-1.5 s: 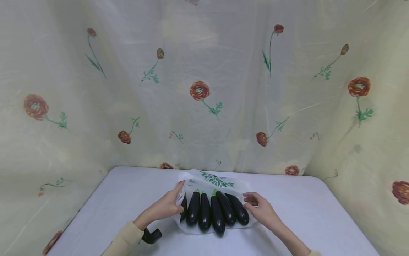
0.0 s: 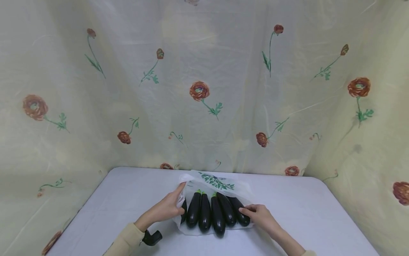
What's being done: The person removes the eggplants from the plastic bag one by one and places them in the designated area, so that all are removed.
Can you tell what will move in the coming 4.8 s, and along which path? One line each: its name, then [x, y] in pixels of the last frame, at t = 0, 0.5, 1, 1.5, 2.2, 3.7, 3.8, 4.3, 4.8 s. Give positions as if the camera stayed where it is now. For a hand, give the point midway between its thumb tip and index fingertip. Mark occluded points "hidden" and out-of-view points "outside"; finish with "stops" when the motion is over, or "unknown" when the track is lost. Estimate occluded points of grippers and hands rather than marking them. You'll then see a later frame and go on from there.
dark purple eggplant: [240, 211] [241, 211] [243, 209] [241, 210] [239, 213] [251, 199] [253, 197] [265, 190] [272, 189]
right hand: [244, 203] [245, 204] [247, 202] [247, 204] [247, 207] [259, 196] [260, 195] [270, 188] [276, 186]

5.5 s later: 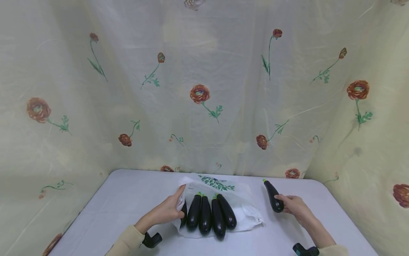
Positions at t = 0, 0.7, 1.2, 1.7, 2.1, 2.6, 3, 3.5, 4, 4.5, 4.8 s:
right hand: [279, 192] [277, 199] [276, 201] [278, 199] [280, 192] [271, 188] [262, 189] [248, 196] [242, 203] [238, 209] [236, 211]

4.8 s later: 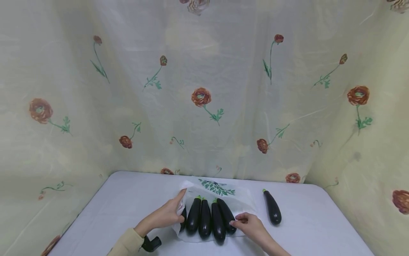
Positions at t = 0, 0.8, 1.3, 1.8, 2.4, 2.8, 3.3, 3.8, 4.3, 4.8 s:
dark purple eggplant: [227, 216] [227, 216] [227, 217] [228, 216] [228, 216] [227, 216] [227, 218] [232, 225] [239, 231] [242, 228]
right hand: [237, 214] [236, 215] [233, 214] [234, 213] [235, 212] [235, 213] [236, 217] [240, 224] [247, 230] [249, 226]

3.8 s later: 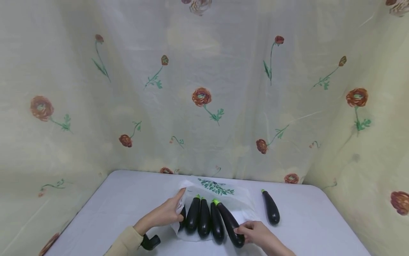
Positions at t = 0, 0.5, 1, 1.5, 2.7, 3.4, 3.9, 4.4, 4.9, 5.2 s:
dark purple eggplant: [231, 225] [238, 230] [241, 227] [244, 221] [274, 199] [285, 200] [286, 203] [286, 208] stops
right hand: [239, 223] [246, 229] [248, 226] [252, 220] [279, 200] [289, 200] [290, 203] stops

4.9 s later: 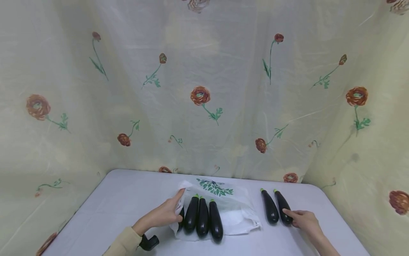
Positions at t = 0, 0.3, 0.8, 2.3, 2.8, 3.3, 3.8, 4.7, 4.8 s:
right hand: [287, 206] [289, 205] [291, 203] [272, 203] [261, 208] [255, 208] [243, 205] [227, 206] [225, 207]

